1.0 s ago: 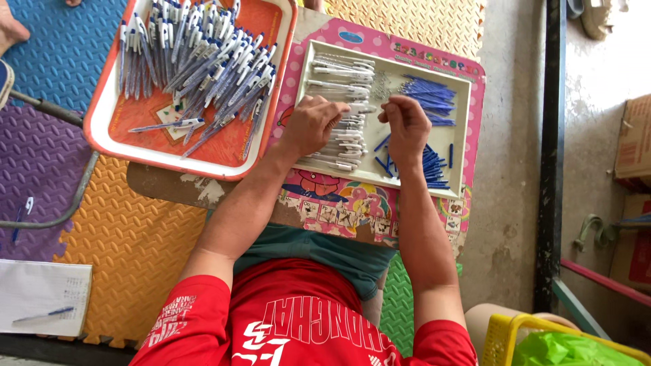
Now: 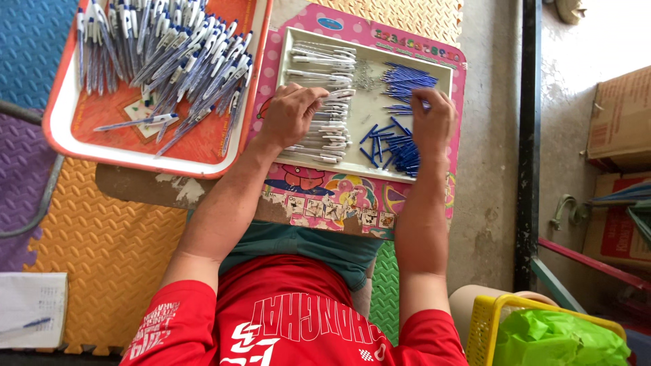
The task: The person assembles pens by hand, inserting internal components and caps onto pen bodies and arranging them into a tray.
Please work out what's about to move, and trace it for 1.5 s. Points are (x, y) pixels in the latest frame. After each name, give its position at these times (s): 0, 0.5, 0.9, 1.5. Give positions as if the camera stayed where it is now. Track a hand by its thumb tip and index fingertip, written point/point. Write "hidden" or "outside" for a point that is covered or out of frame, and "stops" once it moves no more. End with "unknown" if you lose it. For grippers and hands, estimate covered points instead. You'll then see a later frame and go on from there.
blue ink refill: hidden (398, 108) (400, 99) (361, 109)
right hand: (412, 95)/(413, 91) (400, 110)/(400, 104) (398, 97)/(396, 95) (363, 108)/(363, 107)

